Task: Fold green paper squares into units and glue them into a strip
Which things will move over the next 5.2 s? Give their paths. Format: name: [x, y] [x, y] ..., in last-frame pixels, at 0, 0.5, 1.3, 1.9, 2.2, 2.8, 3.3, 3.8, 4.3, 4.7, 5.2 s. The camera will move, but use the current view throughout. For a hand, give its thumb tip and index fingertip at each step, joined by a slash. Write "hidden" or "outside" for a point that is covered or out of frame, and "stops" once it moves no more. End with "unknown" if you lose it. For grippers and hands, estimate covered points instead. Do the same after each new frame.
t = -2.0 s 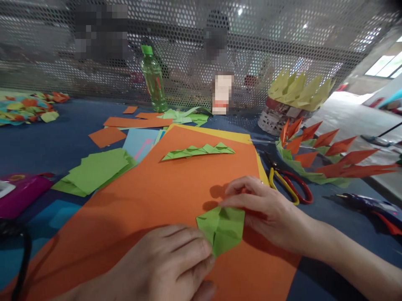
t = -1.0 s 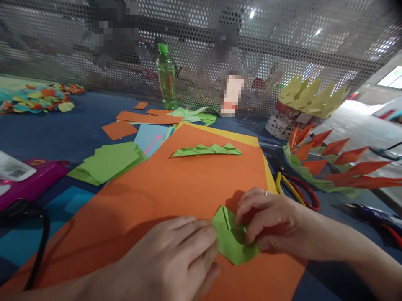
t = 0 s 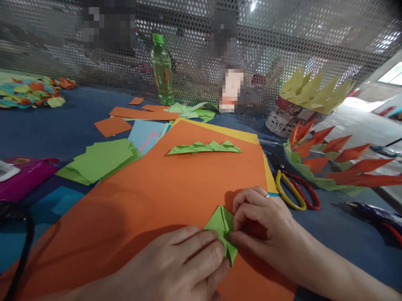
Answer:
left hand: [229, 276]/[230, 261] [222, 281]/[235, 267] [231, 296]/[237, 254] outside/[236, 267] outside/[236, 264] outside/[239, 261] [234, 295]/[236, 261] [228, 280]/[239, 267] [231, 292]/[239, 263] outside/[239, 263] outside/[241, 264]
right hand: [232, 235]/[240, 236] [231, 233]/[240, 235] [233, 231]/[241, 233] [237, 224]/[244, 221] [242, 225]/[243, 221] [239, 223]/[239, 227] [236, 228]/[246, 231] [240, 230]/[249, 234] [241, 233]/[249, 233] [239, 230]/[247, 232] [243, 230]/[249, 225]

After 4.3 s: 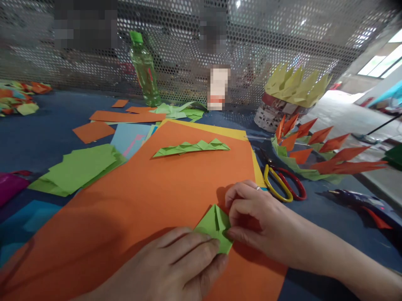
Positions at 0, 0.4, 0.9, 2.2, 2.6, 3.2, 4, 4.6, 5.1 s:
small folded green paper square: [215, 229] [215, 229] [215, 229] [216, 231] [219, 234] [216, 237] [213, 231] [208, 234] [208, 235]
left hand: [219, 292]/[228, 261] outside/[228, 261] outside/[229, 262] outside/[229, 264] [223, 299]/[229, 268] [211, 278]/[217, 255] [218, 286]/[224, 265] [211, 278]/[216, 262] [208, 284]/[210, 272]
right hand: [230, 230]/[238, 230] [228, 228]/[236, 229] [232, 227]/[237, 222] [242, 229]/[228, 216] [230, 222]/[233, 226] [239, 230]/[215, 227] [226, 233]/[229, 237] [225, 245]/[213, 252] [229, 246]/[216, 264]

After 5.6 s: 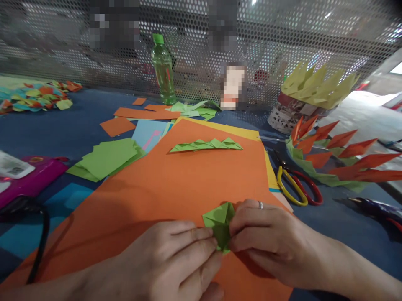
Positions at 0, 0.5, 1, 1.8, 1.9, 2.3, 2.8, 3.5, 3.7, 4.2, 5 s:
small folded green paper square: [220, 225] [220, 224] [221, 223] [220, 226] [220, 227] [221, 228] [225, 230] [226, 231] [228, 234] [224, 226] [223, 219]
left hand: [223, 273]/[225, 255] [234, 283]/[224, 260] [233, 281]/[221, 265] [224, 290]/[226, 264] [218, 280]/[224, 266] [218, 273]/[216, 267] [229, 289]/[222, 265] [228, 290]/[225, 263] [228, 289]/[226, 265] [214, 255]/[227, 243] [225, 258]/[221, 245]
right hand: [242, 244]/[234, 259] [242, 244]/[235, 258] [250, 242]/[238, 259] [233, 232]/[233, 224] [233, 231]/[232, 224] [236, 231]/[232, 225] [248, 218]/[225, 221] [256, 219]/[223, 218] [249, 217]/[231, 223] [239, 235]/[238, 243] [241, 222]/[236, 232]

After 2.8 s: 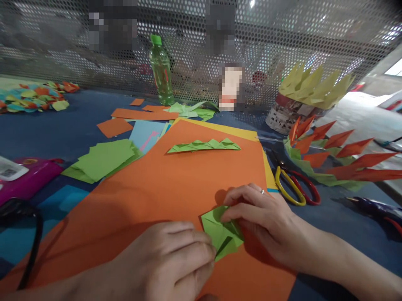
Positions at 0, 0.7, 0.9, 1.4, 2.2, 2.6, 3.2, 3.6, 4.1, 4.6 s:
small folded green paper square: [222, 232] [223, 233] [225, 235] [222, 228] [220, 220] [220, 218] [219, 219] [220, 218] stops
left hand: [226, 292]/[220, 267] [225, 293]/[223, 265] [225, 292]/[224, 267] [211, 258]/[224, 245] [222, 261]/[218, 247] [231, 291]/[221, 246] [230, 281]/[218, 244] [226, 283]/[219, 248] [229, 290]/[223, 243] [228, 278]/[227, 244]
right hand: [246, 218]/[222, 223] [254, 220]/[221, 219] [247, 218]/[229, 224] [236, 236]/[236, 244] [239, 223]/[233, 233] [236, 227]/[232, 235] [236, 234]/[229, 239] [239, 228]/[229, 242] [240, 229]/[230, 244] [236, 231]/[229, 240]

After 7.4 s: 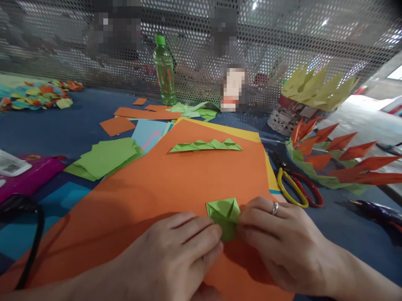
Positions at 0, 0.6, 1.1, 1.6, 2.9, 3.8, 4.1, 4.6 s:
left hand: [236, 291]/[227, 251] [233, 284]/[223, 246] [229, 268]/[224, 234] [229, 280]/[230, 246] [231, 288]/[228, 248] [229, 286]/[225, 245] [224, 284]/[221, 246] [231, 285]/[230, 244]
right hand: [258, 238]/[243, 247] [247, 216]/[233, 219] [237, 230]/[236, 238] [239, 228]/[233, 235] [244, 238]/[242, 248] [243, 237]/[239, 248] [246, 237]/[244, 252] [250, 242]/[244, 254]

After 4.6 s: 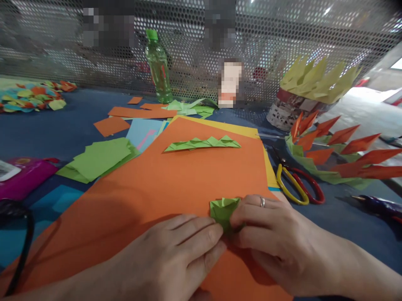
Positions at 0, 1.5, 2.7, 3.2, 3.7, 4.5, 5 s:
small folded green paper square: [225, 216] [226, 219] [222, 225] [222, 221] [223, 218] stops
left hand: [227, 290]/[227, 245] [227, 300]/[223, 250] [224, 286]/[222, 251] [223, 286]/[222, 251] [219, 284]/[218, 245] [218, 286]/[216, 245] [225, 290]/[227, 244]
right hand: [247, 242]/[241, 255] [258, 246]/[248, 255] [241, 233]/[234, 244] [241, 235]/[229, 242] [241, 236]/[231, 246] [243, 237]/[233, 252] [242, 236]/[233, 250]

